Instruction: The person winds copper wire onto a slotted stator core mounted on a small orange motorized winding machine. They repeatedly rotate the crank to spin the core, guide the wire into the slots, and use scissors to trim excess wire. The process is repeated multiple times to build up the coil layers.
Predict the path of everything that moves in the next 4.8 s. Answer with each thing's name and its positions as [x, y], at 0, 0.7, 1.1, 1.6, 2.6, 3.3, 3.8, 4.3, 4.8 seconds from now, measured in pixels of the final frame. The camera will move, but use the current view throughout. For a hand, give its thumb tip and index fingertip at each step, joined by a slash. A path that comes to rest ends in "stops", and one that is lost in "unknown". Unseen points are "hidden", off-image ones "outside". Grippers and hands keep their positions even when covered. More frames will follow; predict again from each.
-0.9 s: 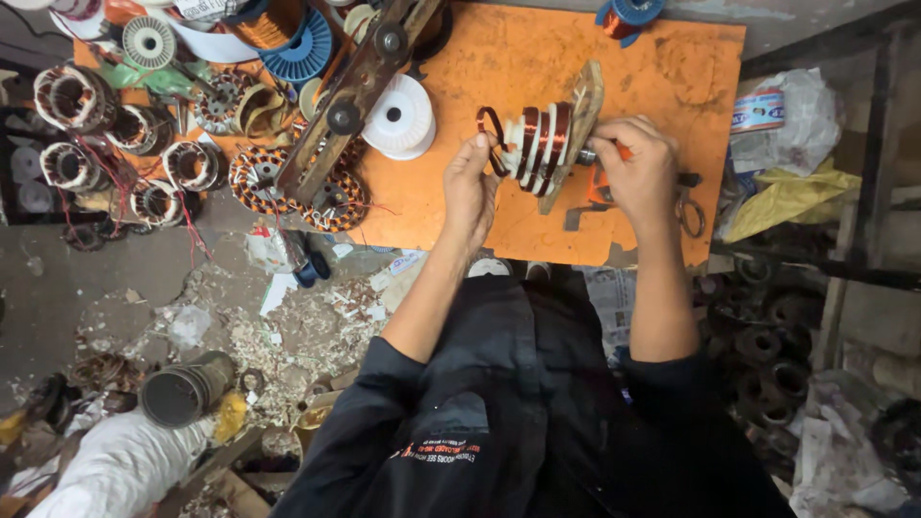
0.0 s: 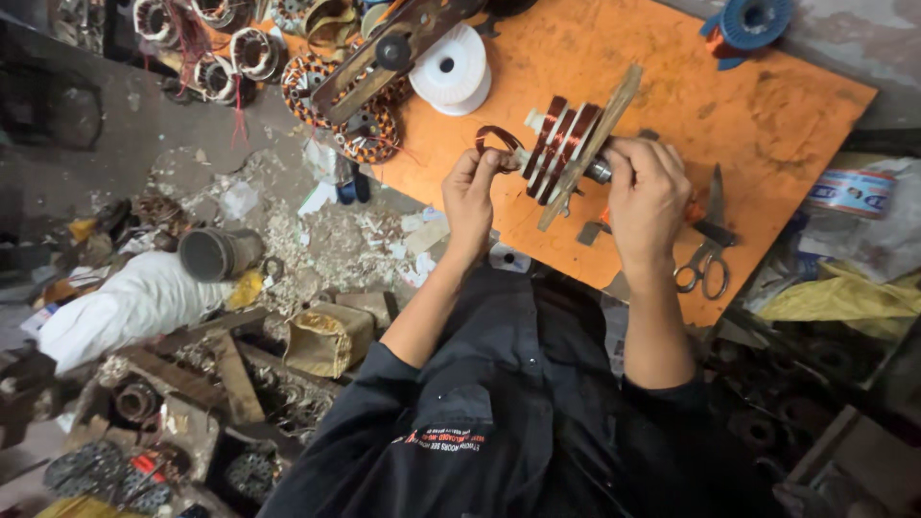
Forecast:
bunch of copper wire coils: [499, 147] [512, 140] [485, 140] [527, 155] [525, 128] [510, 161] [513, 137] [487, 148] [510, 150]
left hand: [489, 151]/[502, 158] [504, 149]/[508, 158] [481, 137]/[494, 151] [548, 165]/[547, 171] [538, 120]/[532, 160] [547, 174]/[549, 168] [514, 141]/[518, 154] [505, 147]/[518, 156] [535, 159]/[554, 166]
right hand: [614, 150]/[616, 146] [630, 151]/[637, 149] [625, 156]/[630, 147] [625, 155]/[630, 150] [621, 164]/[628, 156] [621, 164]/[627, 157] [618, 166]/[626, 158] [563, 195]/[577, 181] [552, 172]/[564, 168]

